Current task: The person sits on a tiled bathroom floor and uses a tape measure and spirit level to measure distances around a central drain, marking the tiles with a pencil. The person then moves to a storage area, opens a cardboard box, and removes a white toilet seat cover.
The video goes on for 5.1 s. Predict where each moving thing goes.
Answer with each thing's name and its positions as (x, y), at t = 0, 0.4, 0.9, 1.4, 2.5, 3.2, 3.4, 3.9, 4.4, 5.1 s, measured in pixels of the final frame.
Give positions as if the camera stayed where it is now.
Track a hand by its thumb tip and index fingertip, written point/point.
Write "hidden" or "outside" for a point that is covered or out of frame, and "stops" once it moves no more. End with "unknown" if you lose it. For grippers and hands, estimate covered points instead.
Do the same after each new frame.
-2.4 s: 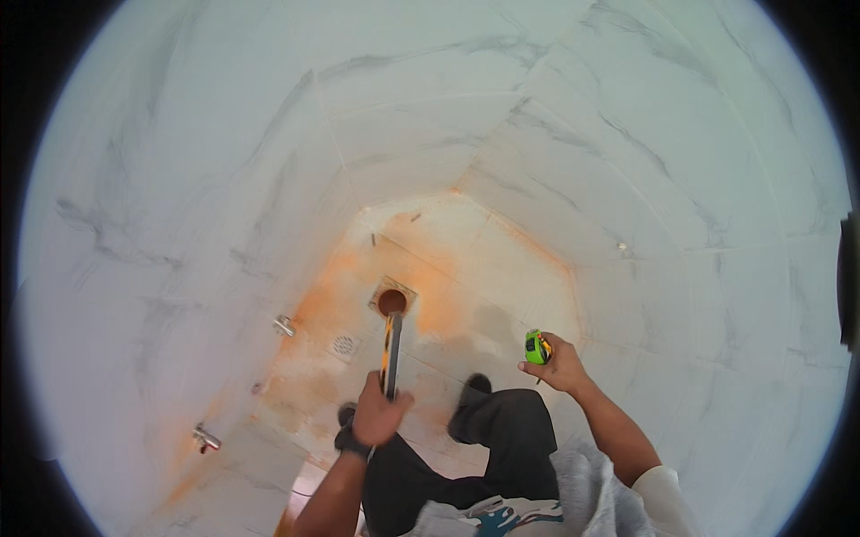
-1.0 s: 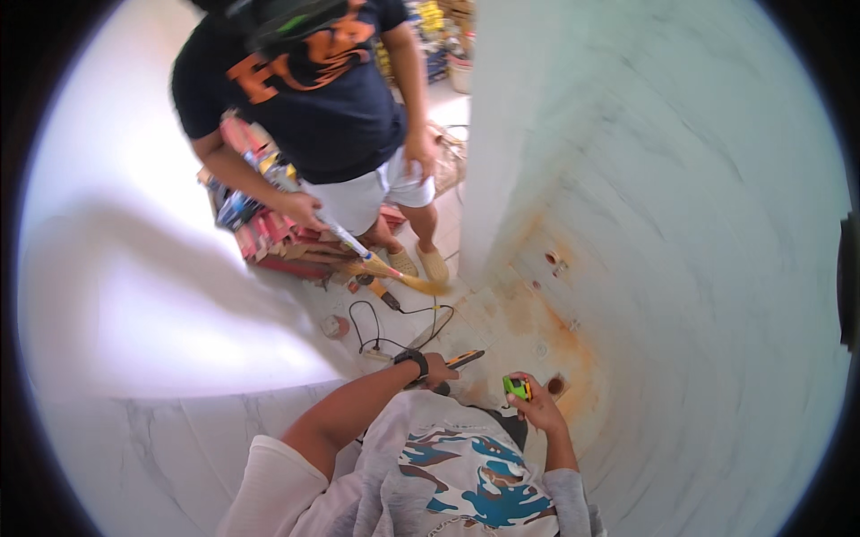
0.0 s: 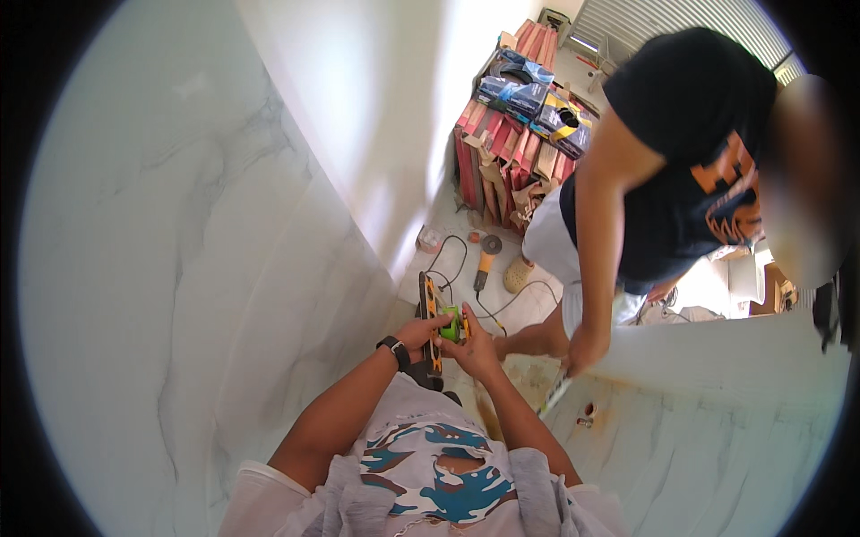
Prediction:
yellow and black spirit level: (430, 329) (433, 255) (494, 160) (501, 144) hidden hidden hidden hidden hidden hidden
yellow pencil: hidden hidden hidden hidden (632, 254) (670, 340) (691, 307) (730, 210) (727, 165) (726, 136)
left hand: (451, 315)/(456, 325) (452, 275)/(434, 272) (483, 179)/(477, 159) (496, 154)/(488, 137) (592, 191)/(591, 184) (666, 195)/(663, 190) (691, 186)/(687, 182) (731, 184)/(729, 186) (728, 159)/(729, 165) (726, 135)/(725, 136)
right hand: (440, 339)/(465, 306) (506, 391)/(507, 390) (579, 356)/(571, 339) (528, 427)/(524, 421) (632, 260)/(627, 261) (669, 338)/(663, 335) (691, 309)/(686, 307) (734, 221)/(730, 218) (737, 189)/(734, 193) (733, 145)/(730, 142)

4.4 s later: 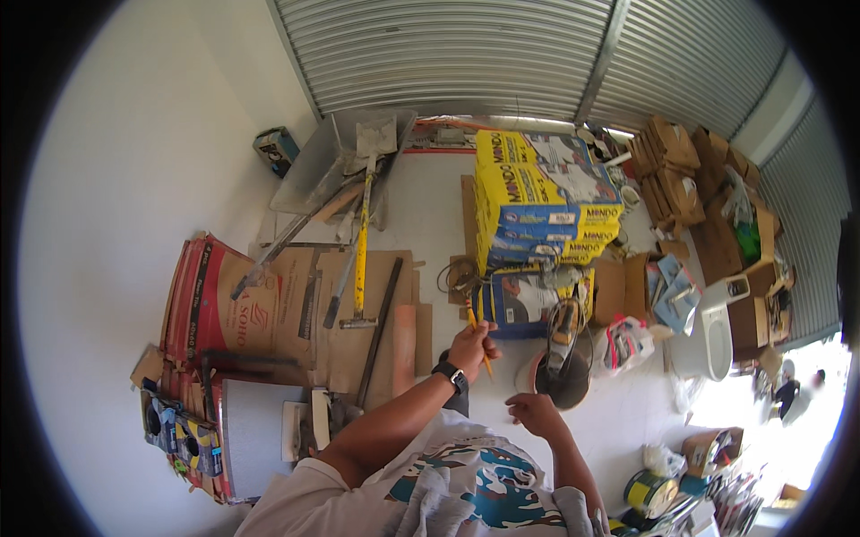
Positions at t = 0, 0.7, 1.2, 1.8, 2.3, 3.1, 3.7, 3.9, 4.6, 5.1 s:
yellow pencil: (480, 342) (473, 244) hidden hidden hidden hidden hidden hidden hidden hidden
left hand: (482, 321)/(495, 330) (469, 242)/(474, 243) (424, 282)/(430, 289) (364, 294)/(369, 295) (211, 329)/(203, 324) (320, 229)/(313, 221) (342, 214)/(333, 205) (346, 212)/(337, 203) (365, 197)/(356, 184) (427, 152)/(422, 143)
right hand: (514, 400)/(513, 404) (504, 257)/(495, 249) (572, 258)/(565, 249) (556, 282)/(547, 274) (577, 313)/(569, 304) (572, 346)/(563, 334) (574, 335)/(558, 322) (576, 333)/(559, 319) (547, 312)/(528, 297) (576, 280)/(551, 260)

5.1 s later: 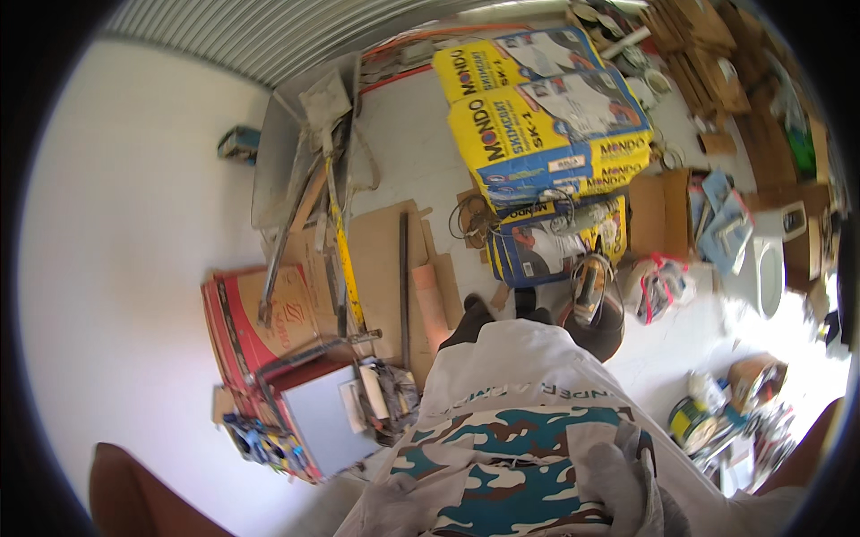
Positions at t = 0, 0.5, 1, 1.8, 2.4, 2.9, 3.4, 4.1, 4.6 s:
left hand: (270, 349)/(273, 295) (476, 276)/(486, 260) (461, 252)/(479, 246) (543, 292)/(529, 295) outside unknown
right hand: (536, 387)/(508, 352) (582, 316)/(596, 296) (546, 377)/(553, 376) (489, 431)/(480, 432) (499, 461)/(494, 458) (520, 460)/(516, 457) (504, 465)/(498, 463) (601, 477)/(596, 474) (664, 460)/(658, 460)

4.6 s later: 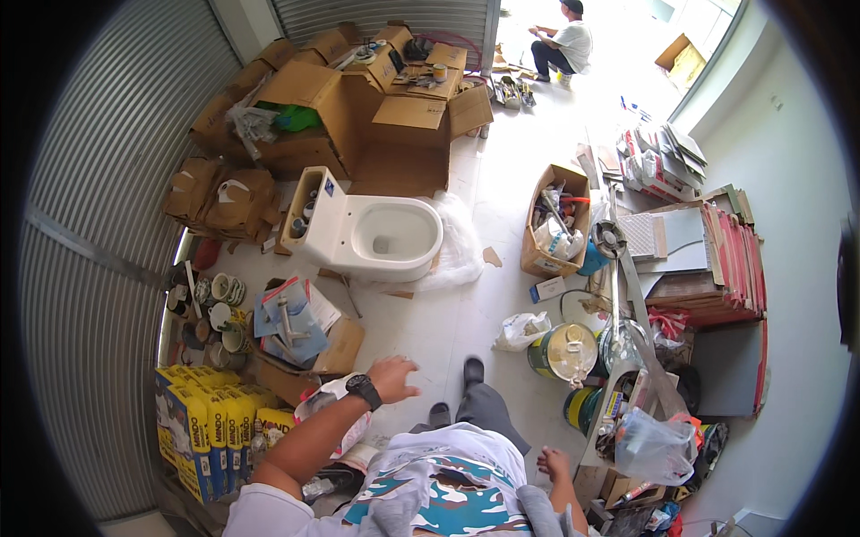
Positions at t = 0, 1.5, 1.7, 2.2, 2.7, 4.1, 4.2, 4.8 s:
flat cardboard piece: hidden (327, 67) (327, 67) (327, 67) (332, 79) (366, 54) (357, 59) (367, 50)
left hand: (419, 391)/(413, 377) (419, 143)/(412, 149) (405, 115)/(400, 119) (353, 72)/(351, 77) (342, 85)/(334, 94) (358, 143)/(356, 148) stops
right hand: (543, 448)/(541, 451) (520, 157)/(526, 163) (486, 124)/(494, 128) (399, 76)/(402, 80) (410, 101)/(417, 105) (375, 51)/(381, 47) (371, 50)/(377, 49) (382, 40)/(392, 38)

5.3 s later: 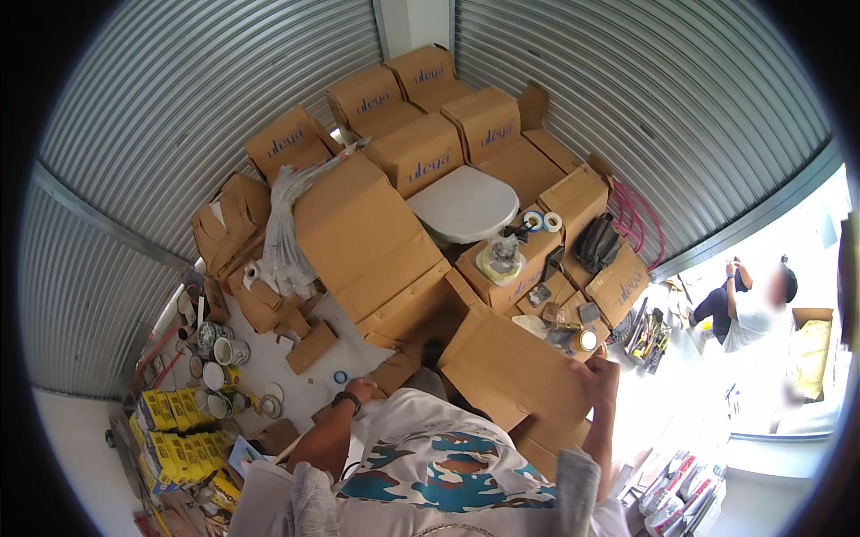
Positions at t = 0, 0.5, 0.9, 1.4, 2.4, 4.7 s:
flat cardboard piece: (517, 369) (629, 371) (526, 351) (472, 285) (470, 273) (387, 255)
large cardboard box flap: (365, 235) (365, 235) (365, 235) (365, 235) (362, 240) (329, 213)
left hand: (376, 384)/(371, 385) (407, 343)/(402, 343) (376, 248)/(358, 222) (384, 253)/(375, 224) (293, 249)/(302, 246) (314, 269)/(301, 265)
right hand: (581, 363)/(588, 379) (560, 350)/(560, 357) (544, 319)/(567, 330) (516, 290)/(533, 303) (532, 270)/(540, 282) (393, 299)/(401, 301)

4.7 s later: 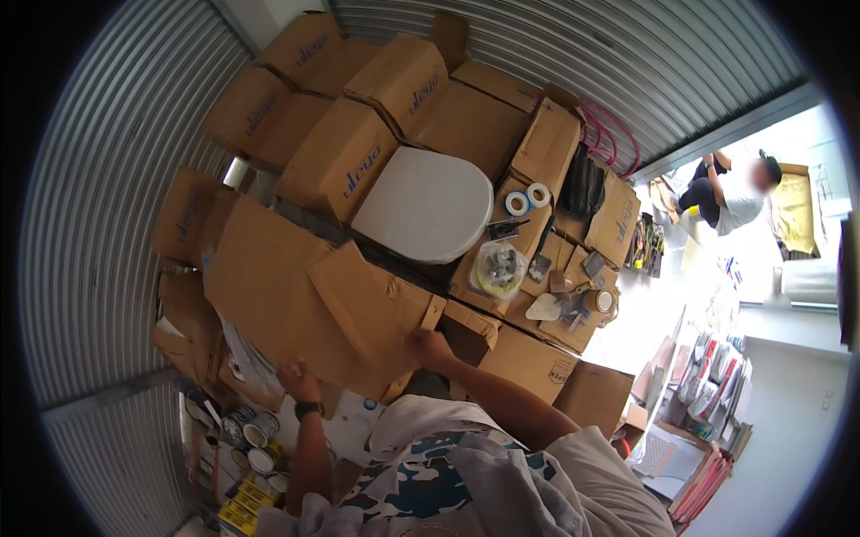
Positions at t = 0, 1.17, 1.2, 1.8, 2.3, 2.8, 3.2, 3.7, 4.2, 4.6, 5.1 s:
flat cardboard piece: (368, 309) (385, 333) stops
white toilet seat cover: (423, 204) (396, 171) (389, 166) (372, 150) (371, 151) (421, 194) stops
white toilet tank lid: hidden (422, 193) (422, 193) (424, 210) (420, 200) (593, 347) (607, 402) (602, 410) (571, 406) (597, 399) (601, 386)
black and chrome flush button: (504, 230) (504, 230) (504, 230) (504, 230) (504, 230) (504, 230) (504, 230) (508, 209) (547, 372) (589, 401) (568, 414)
left hand: (300, 357)/(284, 356) (388, 208)/(380, 185) (379, 199)/(369, 177) (353, 174)/(338, 152) (352, 175)/(339, 153) (435, 245)/(442, 213) (444, 246)/(447, 220) (486, 199)/(482, 198) (502, 353)/(511, 355) (548, 372)/(551, 373) (537, 376)/(550, 378)
right hand: (398, 351)/(405, 344) (389, 249)/(396, 231) (382, 248)/(385, 228) (407, 238)/(430, 236) (412, 210)/(425, 220) (595, 444)/(614, 418) (572, 463)/(582, 455) (570, 469)/(581, 462) (554, 449)/(566, 446) (582, 445)/(594, 437) (590, 434)/(594, 417)

